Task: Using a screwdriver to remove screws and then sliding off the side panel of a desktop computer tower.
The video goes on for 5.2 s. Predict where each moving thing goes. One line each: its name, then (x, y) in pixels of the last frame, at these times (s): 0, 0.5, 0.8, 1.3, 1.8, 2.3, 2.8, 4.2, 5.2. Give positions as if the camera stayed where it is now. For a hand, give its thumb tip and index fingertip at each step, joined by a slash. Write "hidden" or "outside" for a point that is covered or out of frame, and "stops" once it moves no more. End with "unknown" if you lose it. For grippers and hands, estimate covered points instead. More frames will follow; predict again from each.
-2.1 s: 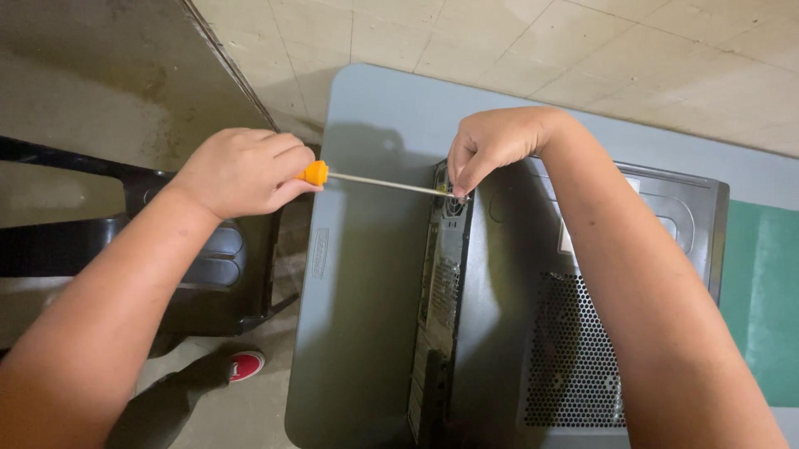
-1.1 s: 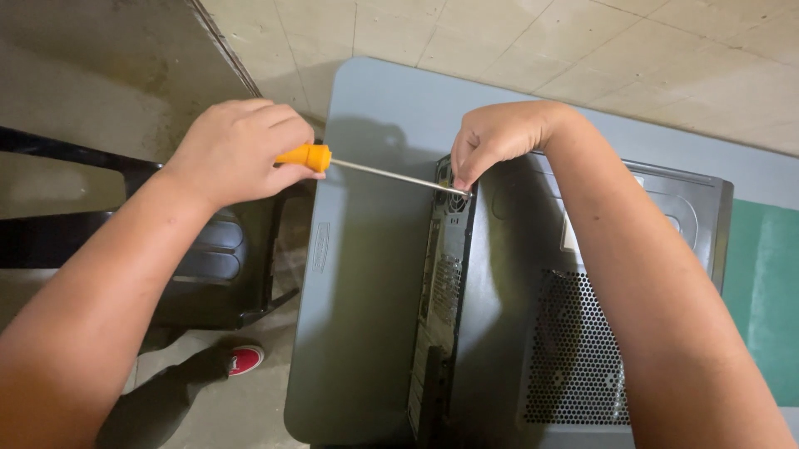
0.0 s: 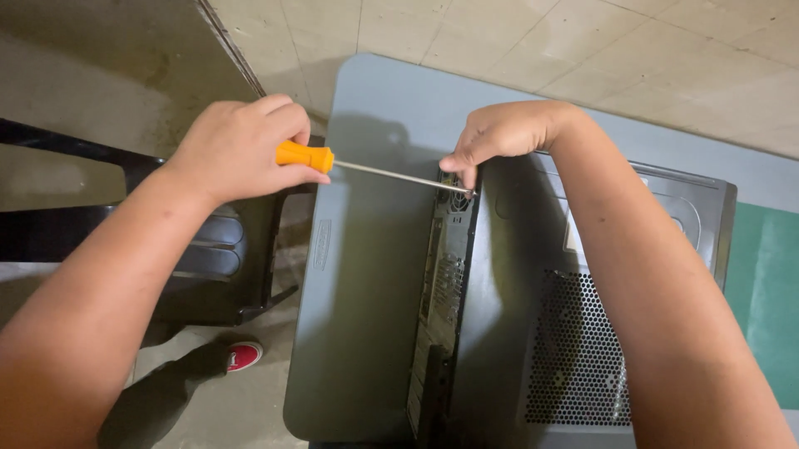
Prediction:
orange-handled screwdriver: (333, 162) (334, 162) (333, 165) (331, 164) (348, 185) (407, 227) (411, 220) (632, 276) (531, 277)
left hand: (325, 177)/(297, 144) (323, 178)/(300, 144) (326, 182)/(301, 148) (323, 177)/(297, 152) (354, 212)/(326, 192) (422, 259)/(411, 242) (419, 248)/(408, 236) (641, 318)/(629, 316) (545, 299)/(542, 317)
right hand: (442, 170)/(465, 188) (435, 147)/(466, 189) (436, 150)/(466, 186) (437, 165)/(466, 191) (445, 177)/(464, 188) (441, 168)/(453, 174) (526, 144)/(517, 139) outside (755, 221)/(769, 214)

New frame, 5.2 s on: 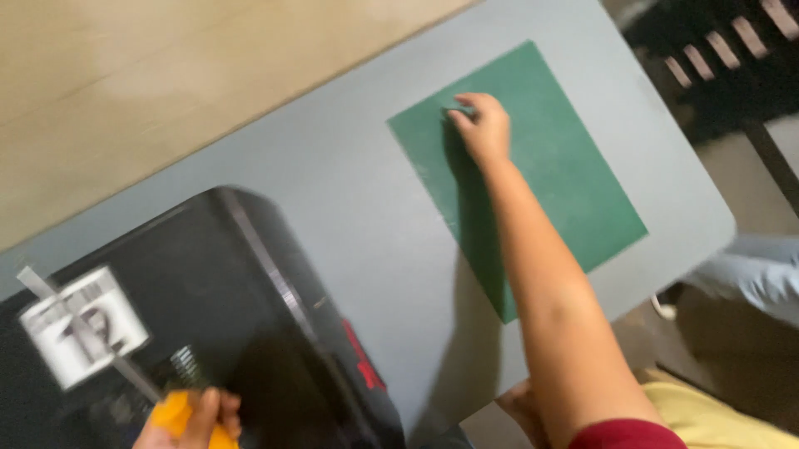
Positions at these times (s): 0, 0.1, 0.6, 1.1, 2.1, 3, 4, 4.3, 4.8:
orange-handled screwdriver: (155, 397) (123, 410) outside outside outside outside outside outside outside
left hand: (210, 391)/(228, 405) (176, 399)/(196, 397) outside outside outside outside outside outside outside
right hand: (453, 114)/(456, 100) (455, 119)/(456, 104) (327, 338)/(319, 296) (278, 373)/(311, 309) (278, 365)/(300, 310) (333, 329)/(350, 286) (217, 214)/(219, 210) (223, 220)/(215, 208) (217, 207)/(217, 208)

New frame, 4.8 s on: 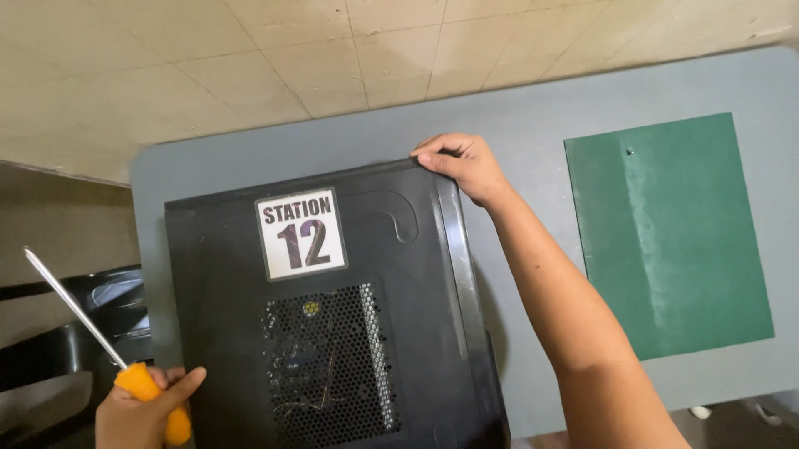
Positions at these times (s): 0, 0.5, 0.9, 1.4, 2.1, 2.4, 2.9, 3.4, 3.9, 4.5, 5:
orange-handled screwdriver: (119, 362) (133, 353) (149, 330) (160, 376) (191, 404) (194, 399) (204, 389) (208, 396) (186, 385) (250, 297) (256, 292)
left hand: (201, 371)/(164, 392) (200, 371)/(163, 380) (212, 352)/(182, 358) (218, 412)/(189, 407) outside/(214, 436) outside/(218, 428) outside/(233, 414) (224, 423)/(228, 427) (204, 402)/(205, 412) (260, 308)/(246, 312) (270, 304)/(248, 307)
right hand: (420, 159)/(416, 159) (431, 151)/(425, 150) (474, 240)/(484, 204) (481, 337)/(492, 297) (491, 335)/(498, 303) (488, 334)/(495, 302) (482, 339)/(494, 305) (496, 336)/(509, 305) (499, 335)/(513, 306) (494, 342)/(512, 309) (488, 343)/(507, 309)

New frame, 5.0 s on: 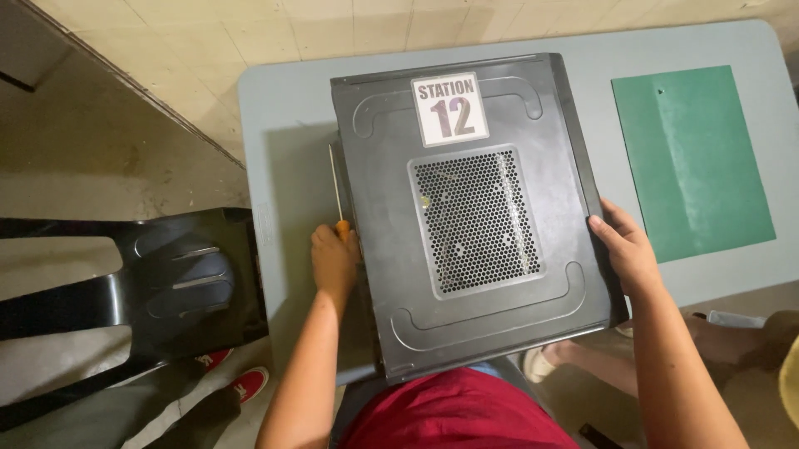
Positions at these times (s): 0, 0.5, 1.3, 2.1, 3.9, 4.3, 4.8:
black desktop computer tower: (472, 215) (472, 215) (483, 207) (490, 197) (446, 202) (476, 188) (490, 193)
left hand: (353, 232)/(333, 235) (339, 226)/(332, 235) (378, 135)/(323, 132) (415, 108)/(378, 88) (291, 210)/(283, 198) (374, 161)/(357, 157) (403, 163)/(378, 168)
right hand: (594, 220)/(599, 201) (593, 220)/(598, 201) (570, 225)/(555, 205) (552, 289)/(553, 251) (605, 199)/(572, 181) (576, 243)/(573, 215) (575, 188)/(572, 168)

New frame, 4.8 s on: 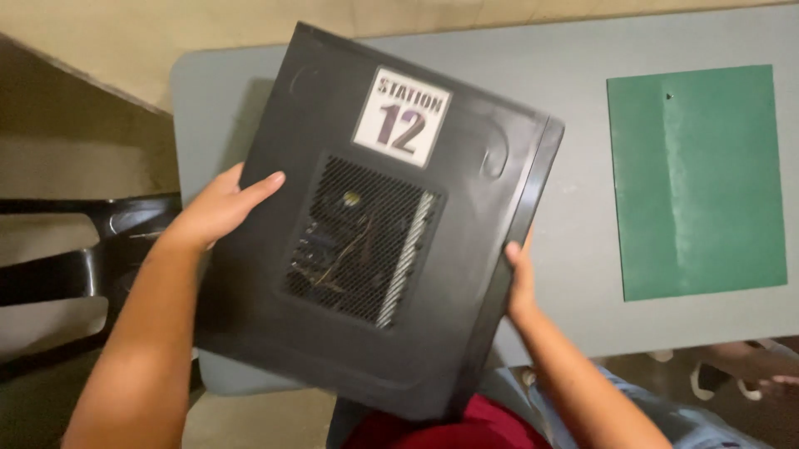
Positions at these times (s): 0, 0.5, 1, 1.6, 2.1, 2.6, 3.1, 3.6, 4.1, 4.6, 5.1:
black desktop computer tower: (372, 231) (384, 228) (390, 231) (386, 228) (392, 230) (383, 232) (374, 228) (371, 227) (369, 227) (355, 221) (364, 223)
left hand: (283, 175)/(273, 173) (268, 219)/(256, 211) (261, 218)/(247, 206) (263, 234)/(228, 192) (277, 235)/(241, 191) (263, 240)/(240, 193) (265, 252)/(238, 190) (262, 253)/(240, 190) (265, 250)/(239, 189) (253, 230)/(233, 194) (253, 217)/(246, 179)
right hand: (510, 236)/(525, 208) (517, 187)/(504, 192) (523, 192)/(510, 194) (499, 216)/(516, 183) (500, 222)/(519, 179) (489, 219)/(517, 177) (498, 214)/(525, 179) (507, 208)/(530, 177) (499, 211)/(522, 173) (491, 215)/(512, 180) (505, 234)/(505, 201)

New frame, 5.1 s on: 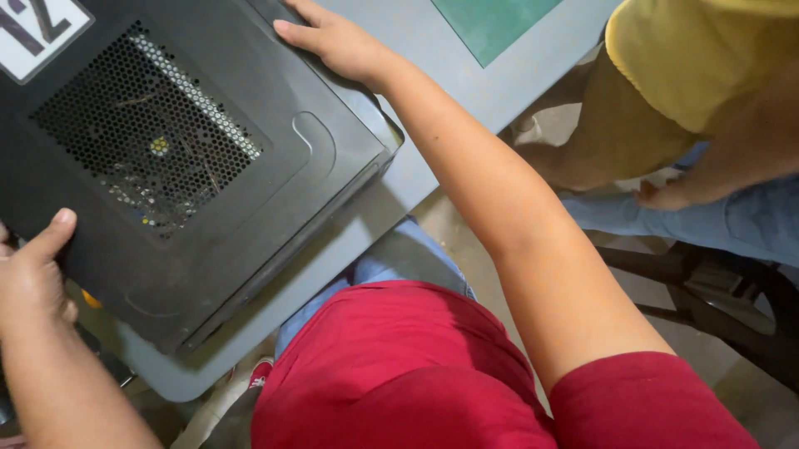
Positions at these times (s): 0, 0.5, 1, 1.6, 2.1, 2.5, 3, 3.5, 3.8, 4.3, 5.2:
black desktop computer tower: (150, 125) (157, 139) (171, 135) (172, 137) (199, 144) (184, 137) (177, 137) stops
left hand: (72, 216)/(30, 190) (97, 227)/(21, 223) (85, 224)/(10, 206) (84, 223)/(21, 215) outside outside outside outside outside outside (26, 189)/outside
right hand: (278, 25)/(269, 6) outside outside outside outside outside outside outside outside stops

